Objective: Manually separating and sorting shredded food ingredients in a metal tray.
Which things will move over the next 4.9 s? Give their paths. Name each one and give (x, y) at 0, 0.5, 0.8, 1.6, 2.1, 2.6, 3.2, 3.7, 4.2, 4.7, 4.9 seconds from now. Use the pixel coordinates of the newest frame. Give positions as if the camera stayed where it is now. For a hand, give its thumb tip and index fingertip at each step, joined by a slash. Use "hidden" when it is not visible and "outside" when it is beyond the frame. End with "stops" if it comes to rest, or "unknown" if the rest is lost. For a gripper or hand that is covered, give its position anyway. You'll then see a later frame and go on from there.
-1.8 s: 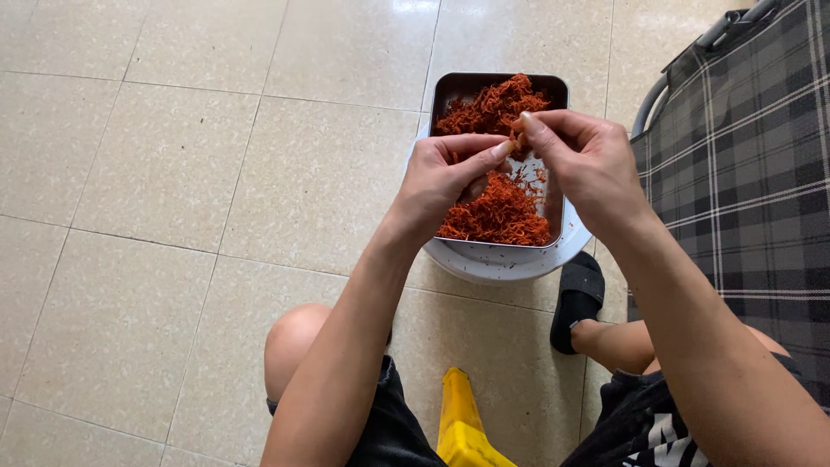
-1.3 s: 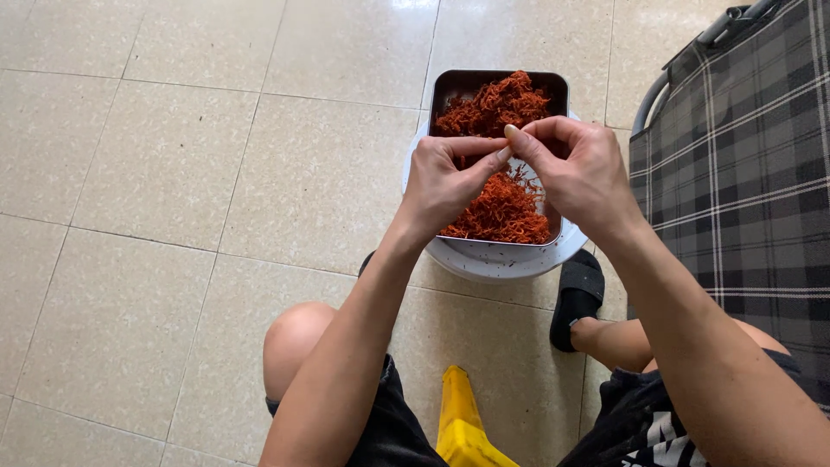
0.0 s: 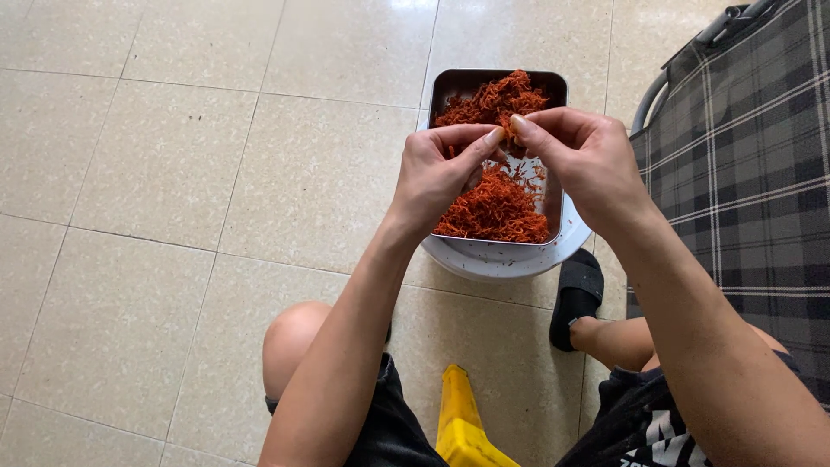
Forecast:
small clump of orange-red shreds: (508, 131) (507, 137) (505, 135) (505, 136) (517, 133) (508, 135) (508, 137) (488, 142) (499, 151) (504, 142) (508, 142)
left hand: (493, 136)/(502, 130) (502, 145)/(506, 140) (497, 139)/(501, 138) (500, 142)/(504, 136) (484, 135)/(490, 132) (482, 153)/(501, 135) (487, 140)/(498, 132) (483, 137)/(492, 147) (484, 150)/(492, 157) (496, 150)/(501, 148) (497, 149)/(501, 151)
right hand: (524, 126)/(513, 127) (513, 135)/(514, 143) (520, 122)/(513, 139) (513, 133)/(510, 142) (531, 122)/(517, 136) (525, 126)/(511, 125) (523, 138)/(511, 122) (515, 182)/(516, 174) (517, 164)/(515, 160) (515, 148)/(513, 143) (517, 148)/(513, 150)

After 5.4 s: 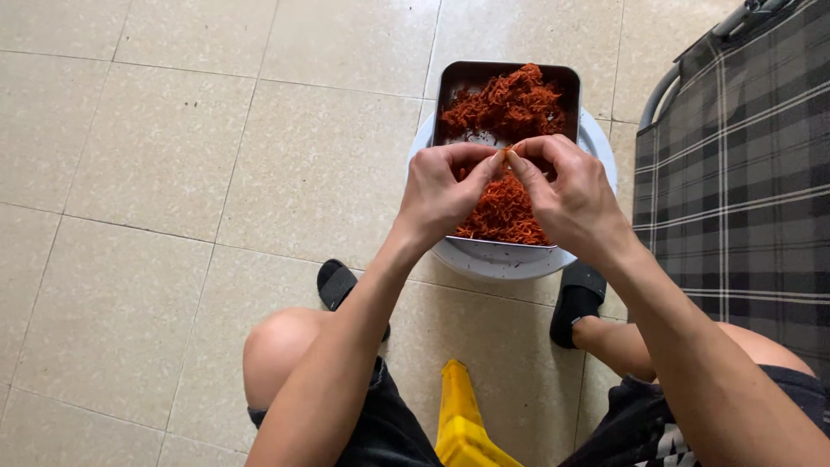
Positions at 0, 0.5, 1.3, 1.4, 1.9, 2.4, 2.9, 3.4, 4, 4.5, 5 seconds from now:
small clump of orange-red shreds: (506, 152) (502, 152) (505, 147) (505, 147) (503, 162) (504, 161) (495, 177) (498, 169) (484, 161) (511, 147) (513, 143)
left hand: (500, 160)/(504, 153) (483, 149)/(494, 149) (487, 149)/(495, 149) (487, 150)/(498, 149) (490, 159)/(496, 159) (488, 149)/(493, 173) (465, 131)/(484, 155) (483, 164)/(489, 161) (460, 120)/(495, 140) (487, 149)/(496, 139) (491, 158)/(498, 155)
right hand: (514, 161)/(513, 156) (521, 159)/(519, 153) (525, 150)/(520, 144) (519, 166)/(516, 157) (519, 163)/(514, 151) (521, 161)/(516, 146) (512, 185)/(499, 181) (514, 179)/(512, 170) (493, 169)/(491, 163) (536, 128)/(521, 139) (536, 124)/(526, 138)

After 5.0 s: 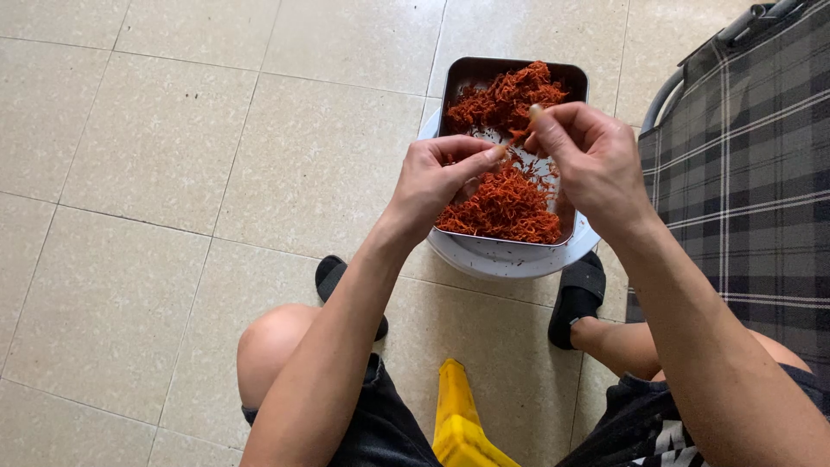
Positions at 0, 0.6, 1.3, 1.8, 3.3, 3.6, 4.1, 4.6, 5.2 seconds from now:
left hand: (494, 156)/(501, 153) (492, 156)/(497, 150) (486, 147)/(489, 143) (486, 150)/(492, 145) (495, 159)/(500, 136) (492, 158)/(498, 138) (492, 156)/(494, 117) (492, 152)/(498, 125) (498, 159)/(503, 123)
right hand: (539, 121)/(529, 136) (540, 122)/(532, 133) (520, 142)/(519, 153) (520, 143)/(519, 154) (530, 133)/(521, 143) (534, 129)/(521, 138) (517, 141)/(513, 147) (522, 133)/(521, 143) (526, 131)/(521, 143)

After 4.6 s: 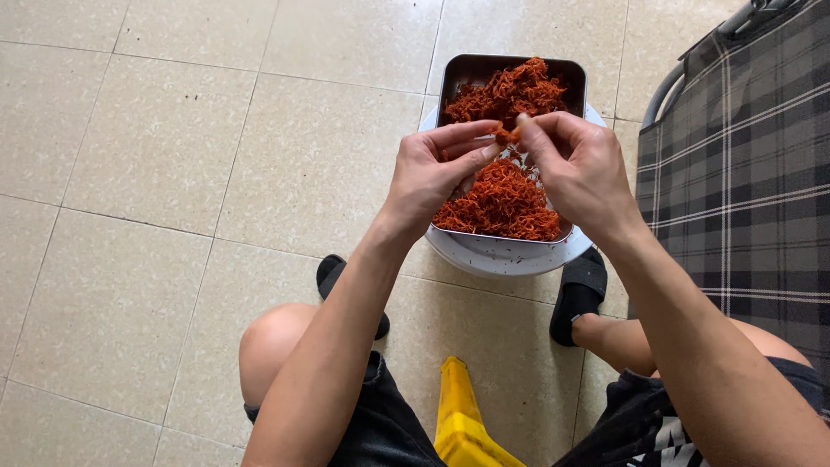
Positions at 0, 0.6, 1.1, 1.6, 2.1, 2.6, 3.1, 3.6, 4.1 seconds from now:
small clump of orange-red shreds: (506, 136) (507, 145) (528, 126) (510, 141) (501, 138) (512, 138) (502, 137) (498, 135) (503, 141)
left hand: (489, 150)/(494, 123) (494, 157)/(500, 121) (473, 146)/(488, 131) (488, 146)/(499, 141) (483, 147)/(497, 126) (492, 150)/(499, 134) (488, 150)/(493, 133) (484, 144)/(485, 119) (491, 150)/(492, 117)
right hand: (519, 131)/(518, 141) (522, 129)/(518, 140) (541, 113)/(531, 130) (531, 122)/(526, 139) (517, 137)/(515, 124) (525, 123)/(516, 131) (518, 133)/(513, 141) (530, 127)/(518, 141) (516, 138)/(513, 149)

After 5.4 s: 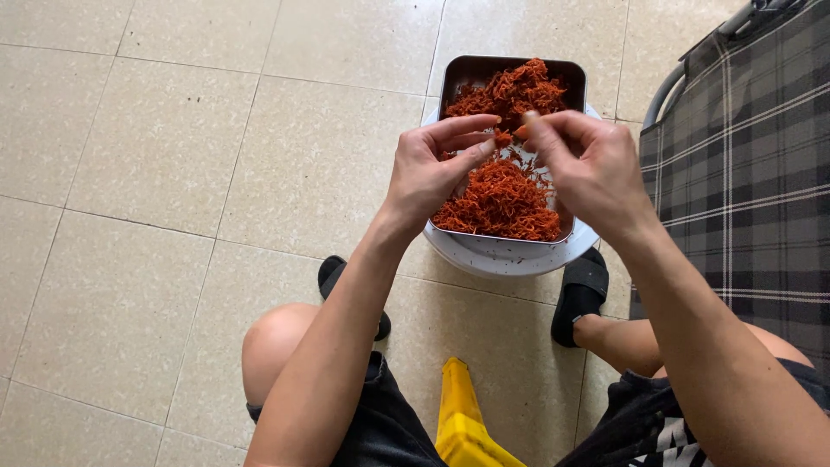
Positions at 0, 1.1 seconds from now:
right hand: (537, 126)/(524, 136) (531, 131)/(532, 156)

